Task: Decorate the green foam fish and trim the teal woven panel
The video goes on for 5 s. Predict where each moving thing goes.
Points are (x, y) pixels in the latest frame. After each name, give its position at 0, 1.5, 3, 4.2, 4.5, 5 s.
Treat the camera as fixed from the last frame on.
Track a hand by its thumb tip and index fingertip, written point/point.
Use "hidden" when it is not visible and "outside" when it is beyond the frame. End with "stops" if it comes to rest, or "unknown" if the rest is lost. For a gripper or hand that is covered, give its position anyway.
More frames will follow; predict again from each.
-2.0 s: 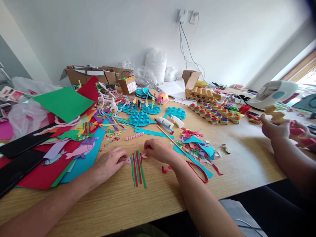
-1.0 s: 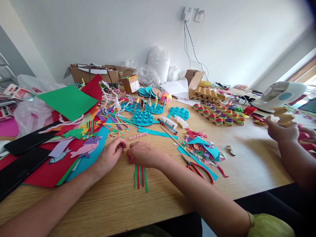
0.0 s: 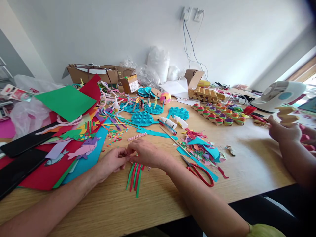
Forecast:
pink fish with red and green strips: (135, 171) (130, 151) (97, 128) (64, 125) (81, 120) (104, 114)
left hand: (133, 157)/(131, 159) (123, 144)/(122, 145) (94, 117)/(90, 118) (68, 114)/(64, 112) (85, 109)/(81, 109) (110, 107)/(105, 107)
right hand: (131, 158)/(130, 156) (137, 150)/(136, 149) (138, 144)/(138, 142) (138, 146)/(138, 146) (139, 147)/(138, 146) (140, 150)/(137, 149)

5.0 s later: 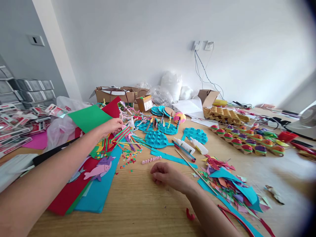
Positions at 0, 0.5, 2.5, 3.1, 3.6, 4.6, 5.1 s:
pink fish with red and green strips: (121, 134) (118, 134) (114, 134) stops
green and red craft sheets: (93, 117) (93, 117) (85, 95) (93, 96) (92, 104) (92, 107) (92, 107)
left hand: (128, 128)/(123, 127) (121, 126)/(119, 127) (79, 91)/(76, 93) (104, 108)/(104, 106) (105, 112)/(105, 106) (103, 133)/(105, 134) (94, 142)/(95, 140)

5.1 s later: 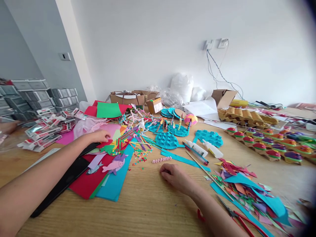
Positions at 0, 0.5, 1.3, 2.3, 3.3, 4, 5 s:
green foam fish: (107, 149) (107, 149) (107, 149) (103, 138) (161, 185) (166, 188) (166, 187)
white glue bottle: (197, 149) (197, 149) (197, 149) (197, 149) (197, 149) (197, 149) (197, 136)
left hand: (109, 141)/(110, 139) (109, 141)/(109, 139) (110, 145)/(108, 144) (104, 136)/(103, 135) (150, 163)/(153, 170) (153, 194)/(165, 197) (156, 194)/(167, 197)
right hand: (165, 175)/(161, 177) (165, 174)/(161, 177) (165, 174)/(160, 176) (165, 175)/(160, 177) (170, 184)/(168, 184) (189, 168)/(188, 169) (199, 143)/(198, 140)

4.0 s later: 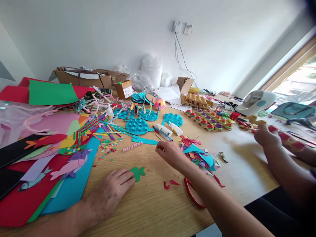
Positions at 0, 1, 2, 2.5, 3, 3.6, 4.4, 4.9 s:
white glue bottle: (163, 130) (164, 119) (152, 168) (148, 145) (144, 154) (139, 158) (138, 161) (138, 161)
left hand: (124, 183)/(137, 181) (127, 183)/(138, 182) (143, 160)/(147, 161) (118, 178)/(131, 180) (119, 177)/(131, 182) (122, 180)/(131, 182) stops
right hand: (157, 149)/(157, 150) (166, 126)/(165, 123) (146, 177)/(147, 160) (142, 149)/(143, 146) (138, 161)/(141, 158) (133, 168)/(131, 155) (131, 169)/(133, 165) (131, 171)/(133, 166)

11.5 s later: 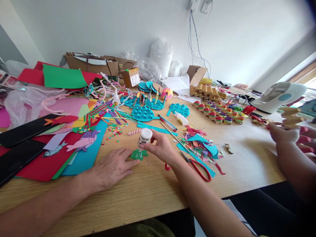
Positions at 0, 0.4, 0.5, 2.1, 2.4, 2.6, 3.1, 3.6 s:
white glue bottle: (145, 138) (144, 138) (143, 138) (141, 143) (142, 143) (141, 145) (143, 144) (144, 142)
left hand: (131, 169)/(139, 163) (131, 170)/(138, 164) (131, 170)/(138, 163) (129, 161)/(136, 160) stops
right hand: (138, 146)/(139, 140) (138, 146)/(139, 142) (137, 146)/(139, 142) (136, 154)/(139, 148) (136, 153)/(138, 148) (135, 155)/(138, 149) (138, 155)/(140, 148) (140, 153)/(141, 147)

